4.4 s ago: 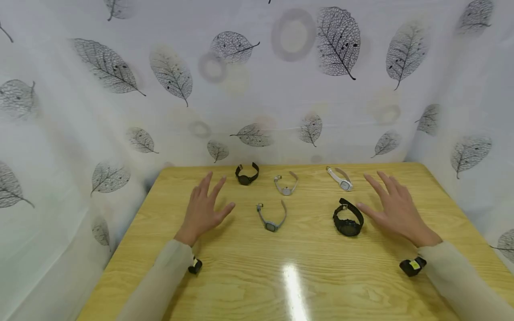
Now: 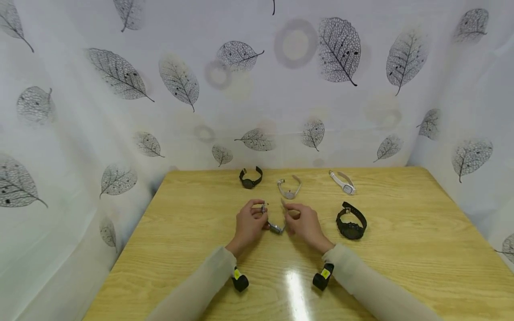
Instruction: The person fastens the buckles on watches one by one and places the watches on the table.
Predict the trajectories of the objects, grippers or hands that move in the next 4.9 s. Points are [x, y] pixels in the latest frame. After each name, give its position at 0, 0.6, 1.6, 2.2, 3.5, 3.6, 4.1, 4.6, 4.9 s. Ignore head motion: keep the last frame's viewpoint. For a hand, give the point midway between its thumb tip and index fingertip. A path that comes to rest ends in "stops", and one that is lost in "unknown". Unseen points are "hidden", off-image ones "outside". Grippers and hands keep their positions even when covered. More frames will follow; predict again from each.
left hand: [266, 208] [265, 202] [265, 199] [268, 196] [272, 198] [272, 198] [274, 202] stops
right hand: [284, 211] [288, 199] [288, 199] [281, 202] [280, 200] [281, 199] [281, 201] stops

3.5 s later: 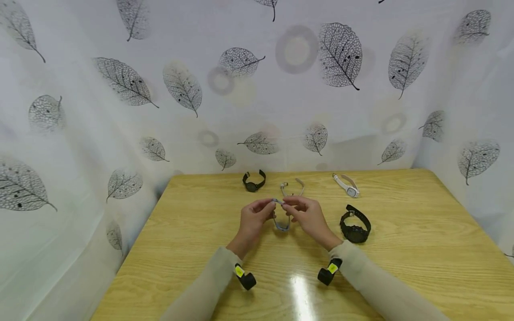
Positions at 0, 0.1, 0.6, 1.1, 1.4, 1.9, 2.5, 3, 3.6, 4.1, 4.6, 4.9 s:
right hand: [282, 203] [282, 203] [283, 205] [283, 207] [283, 207] [281, 209] [282, 210] [279, 209] [279, 212] [277, 214] [279, 213] [281, 203]

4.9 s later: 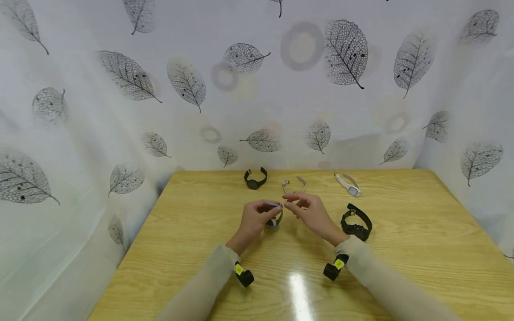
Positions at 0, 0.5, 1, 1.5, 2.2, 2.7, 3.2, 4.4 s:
right hand: [283, 201] [273, 204] [277, 200] [287, 195] [289, 193] stops

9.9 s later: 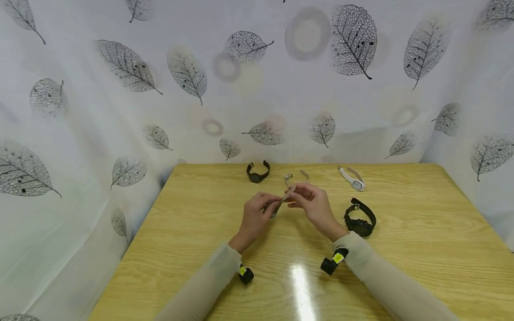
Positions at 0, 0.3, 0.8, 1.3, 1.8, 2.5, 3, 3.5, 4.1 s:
right hand: [289, 192] [288, 193] [288, 191] [287, 186] [287, 189] [282, 201] [279, 202] [283, 199] [283, 199]

